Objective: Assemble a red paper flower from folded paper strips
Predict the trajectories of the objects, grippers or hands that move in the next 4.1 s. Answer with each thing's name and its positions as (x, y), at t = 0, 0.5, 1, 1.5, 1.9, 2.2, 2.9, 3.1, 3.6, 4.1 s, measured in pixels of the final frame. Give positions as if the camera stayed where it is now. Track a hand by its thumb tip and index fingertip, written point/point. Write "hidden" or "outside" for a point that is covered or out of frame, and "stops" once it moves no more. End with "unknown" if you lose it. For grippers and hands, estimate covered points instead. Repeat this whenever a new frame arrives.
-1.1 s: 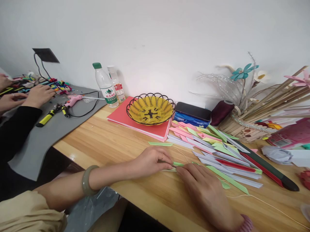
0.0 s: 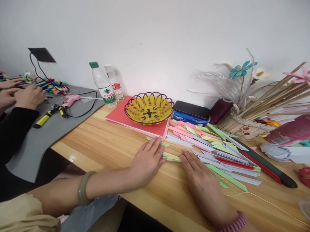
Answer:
bundle of folded pale green paper strips: (171, 157) (173, 160) (171, 162) (172, 161) (173, 161) (174, 161) (175, 179) (199, 157) (216, 154) (216, 152)
left hand: (163, 158)/(163, 146) (167, 162)/(167, 151) (165, 162)/(168, 157) (166, 163)/(171, 150) (169, 167)/(171, 152) (172, 163)/(174, 161) (208, 181)/(199, 204) (223, 172)/(208, 177) (244, 152)/(220, 168) (242, 155)/(219, 170)
right hand: (192, 169)/(181, 156) (193, 174)/(180, 158) (191, 174)/(177, 158) (192, 172)/(180, 156) (191, 174)/(180, 157) (193, 174)/(180, 158) (211, 188)/(190, 171) (222, 167)/(208, 154) (203, 171)/(222, 134) (204, 172)/(225, 131)

